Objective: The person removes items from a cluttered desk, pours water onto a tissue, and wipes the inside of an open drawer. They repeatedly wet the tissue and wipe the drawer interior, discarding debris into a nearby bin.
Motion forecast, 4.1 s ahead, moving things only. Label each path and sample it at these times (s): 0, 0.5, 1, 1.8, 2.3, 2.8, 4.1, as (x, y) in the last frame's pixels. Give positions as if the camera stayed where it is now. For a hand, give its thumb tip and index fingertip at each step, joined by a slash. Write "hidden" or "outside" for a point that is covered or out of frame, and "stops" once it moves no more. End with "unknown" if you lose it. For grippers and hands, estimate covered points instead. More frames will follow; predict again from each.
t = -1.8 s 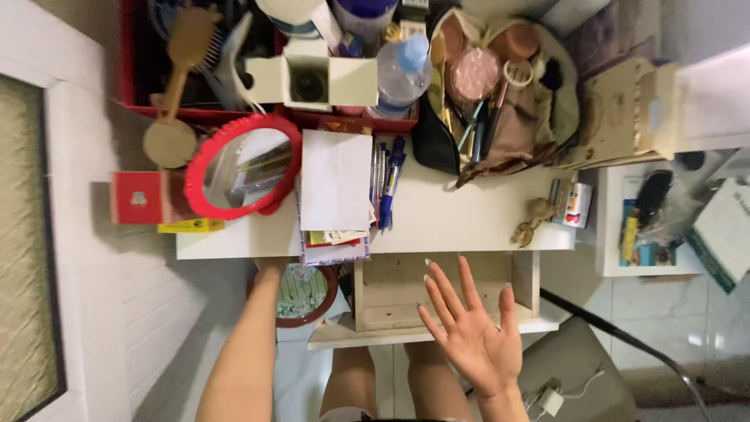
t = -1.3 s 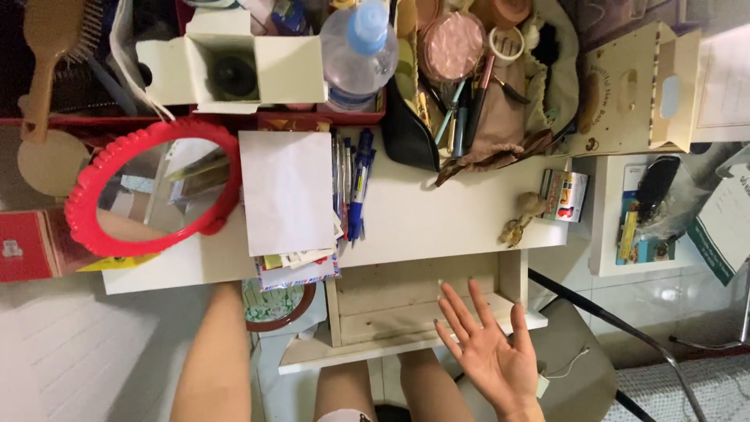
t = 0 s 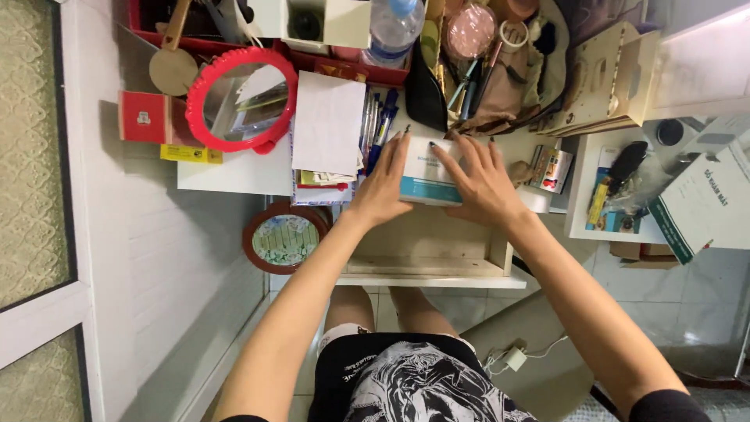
white cotton pad: hidden hidden hidden hidden (461, 194) (341, 255) (488, 276)
clear plastic water bottle: (393, 32) (393, 32) (393, 32) (393, 32) (393, 32) (393, 32) (460, 309)
blue bottle cap: (403, 4) (403, 4) (403, 4) (403, 4) (403, 4) (403, 4) (506, 350)
left hand: (408, 210)/(409, 132) (427, 208)/(403, 130) (426, 205)/(402, 139) (423, 208)/(386, 168) (441, 222)/(404, 186) (326, 242)/(318, 227) (491, 352)/(471, 276)
right hand: (451, 212)/(435, 148) (443, 203)/(425, 162) (439, 199)/(424, 175) (466, 174)/(471, 154) (452, 199)/(475, 172) (406, 95)/(444, 43) (471, 356)/(508, 361)

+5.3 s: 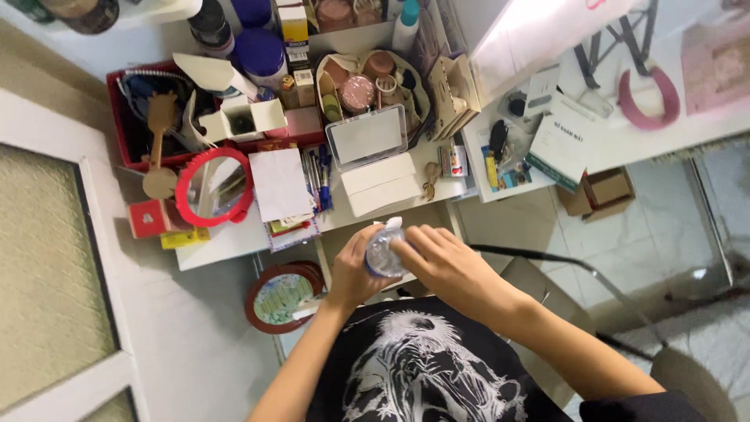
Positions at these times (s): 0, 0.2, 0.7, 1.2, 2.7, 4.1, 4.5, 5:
white cotton pad: (393, 223) (410, 221) (438, 210) (422, 205) (391, 245) (409, 235) (371, 220) (351, 253)
clear plastic water bottle: (386, 252) (403, 252) (445, 243) (440, 238) (423, 270) (413, 264) (493, 207) (630, 134)
blue bottle cap: (396, 240) (463, 237) (494, 113) (488, 111) stops
left hand: (410, 272)/(385, 230) (423, 269)/(402, 228) (477, 255)/(431, 222) (464, 249)/(420, 214) (391, 251)/(396, 238) (400, 248)/(412, 232) (364, 220)/(366, 217) (340, 242)/(348, 241)
right hand: (401, 260)/(398, 250) (475, 231)/(456, 230) (487, 119)/(489, 106) (426, 278)/(437, 209) (406, 297)/(408, 247) (397, 283)/(404, 242) (471, 215)/(508, 188) (612, 126)/(653, 116)

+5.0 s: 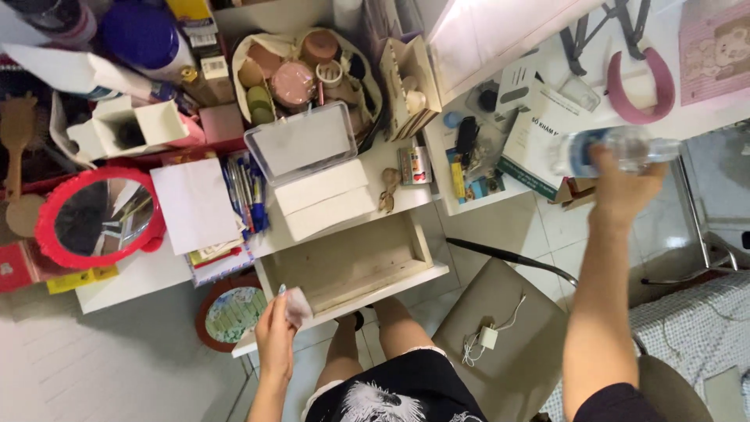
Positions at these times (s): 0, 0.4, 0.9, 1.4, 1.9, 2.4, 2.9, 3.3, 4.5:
white cotton pad: (296, 307) (315, 317) (319, 346) (292, 347) (309, 373) (307, 374) (309, 369) (321, 370) (322, 355)
clear plastic water bottle: (616, 154) (625, 142) (622, 121) hidden hidden hidden hidden hidden hidden
left hand: (282, 297)/(294, 292) (297, 286)/(319, 295) (310, 324)/(324, 342) (283, 322)/(294, 340) (305, 352)/(309, 357) (306, 352)/(312, 363) (306, 351)/(314, 361) (317, 356)/(324, 359) (315, 353)/(319, 345)
right hand: (596, 144)/(644, 133) (609, 134)/(656, 127) (623, 144)/(659, 156) (352, 304)/(350, 300) (361, 328)/(355, 320) (361, 331)/(362, 323) (358, 328)/(361, 323) (364, 347)/(369, 344) (382, 289)/(384, 285)

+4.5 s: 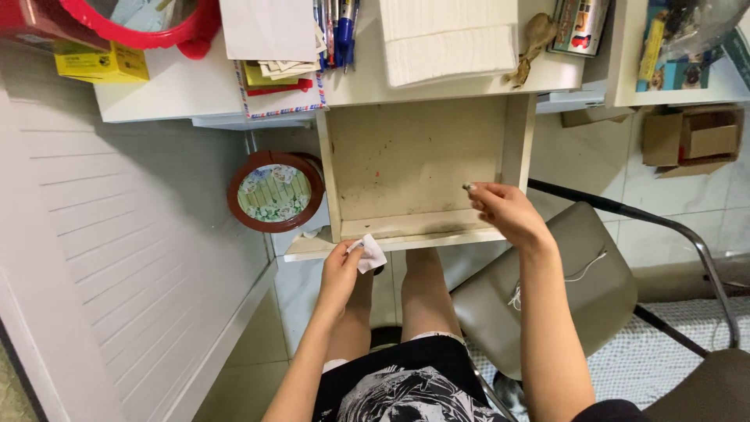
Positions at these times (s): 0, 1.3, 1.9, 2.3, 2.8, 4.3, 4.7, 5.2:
clear plastic cotton pad box with teal label: (450, 38) (450, 38) (450, 38) (450, 38) (450, 38) outside (458, 4) outside
white cotton pad: (369, 253) (466, 195) (474, 199) (481, 205) (390, 193) (425, 137) (425, 116) (421, 130)
tiny metal earring: (466, 188) (515, 199) (494, 195) (485, 213) (530, 177) hidden hidden hidden
left hand: (361, 248)/(366, 241) (461, 191)/(470, 203) (468, 187)/(479, 196) (478, 192)/(488, 201) (410, 212)/(401, 203) (444, 128)/(445, 126) (446, 110)/(445, 107) (442, 125)/(442, 122)
right hand: (469, 192)/(466, 191) (521, 199)/(520, 197) (499, 207)/(507, 190) (492, 211)/(499, 204) (540, 178)/(542, 171) outside outside outside

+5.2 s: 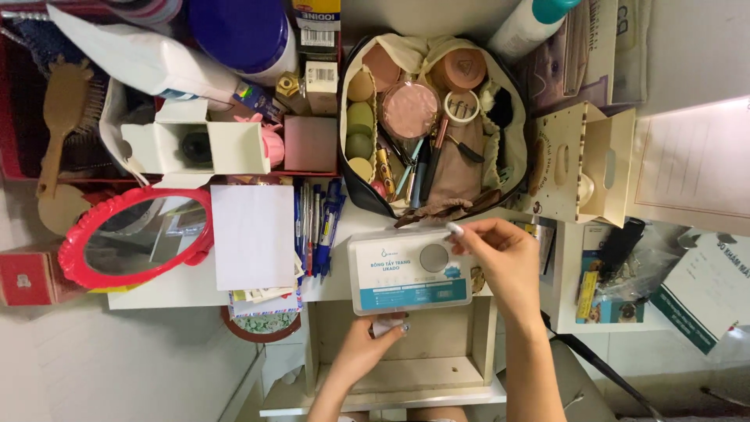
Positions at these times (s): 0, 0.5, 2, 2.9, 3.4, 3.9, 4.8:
white cotton pad: (386, 327) (388, 328) (384, 335) (381, 335) (377, 336) (376, 335) (368, 333)
round pink compact: (409, 111) (409, 111) (409, 111) (409, 111) (409, 111) (409, 111) (415, 151)
thin teal makeup brush: (408, 170) (408, 170) (415, 168) (397, 189) (389, 200) (391, 197) (395, 192)
gold cosmetic tube: (384, 171) (384, 171) (445, 182) hidden hidden hidden hidden
left hand: (403, 328)/(406, 316) (406, 326)/(407, 317) (399, 333)/(404, 327) (396, 331)/(404, 325) (390, 332)/(396, 330) (390, 327)/(393, 323) (370, 325)/(375, 320)
right hand: (454, 229)/(455, 235) (406, 178)/(401, 171) (437, 179)/(448, 197) (384, 188)/(378, 160) (416, 225)/(397, 197) (400, 211)/(396, 178) (417, 177)/(409, 117)

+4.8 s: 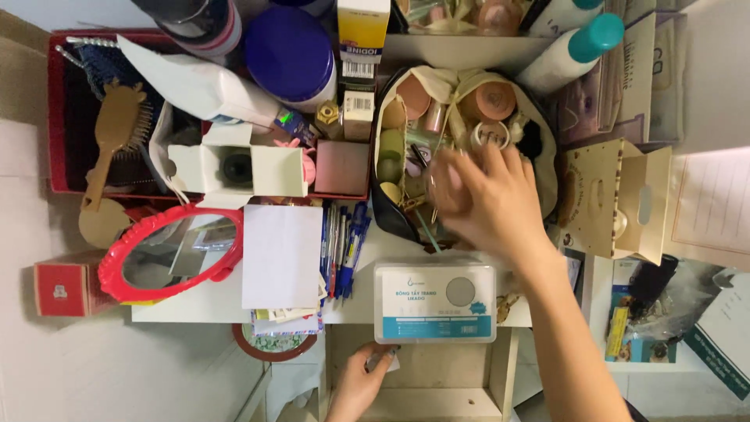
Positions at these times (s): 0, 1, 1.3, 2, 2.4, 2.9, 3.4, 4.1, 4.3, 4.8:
round pink compact: (450, 188) (456, 238) (476, 163) (492, 159) (486, 170) stops
right hand: (448, 211)/(444, 154) (461, 268)/(446, 213) (454, 199)/(484, 121) (484, 189)/(495, 131) (463, 138)/(478, 118) (446, 128)/(459, 119) (462, 125)/(471, 118) (434, 172)/(447, 164) (416, 179)/(430, 178) (463, 177)/(470, 172)

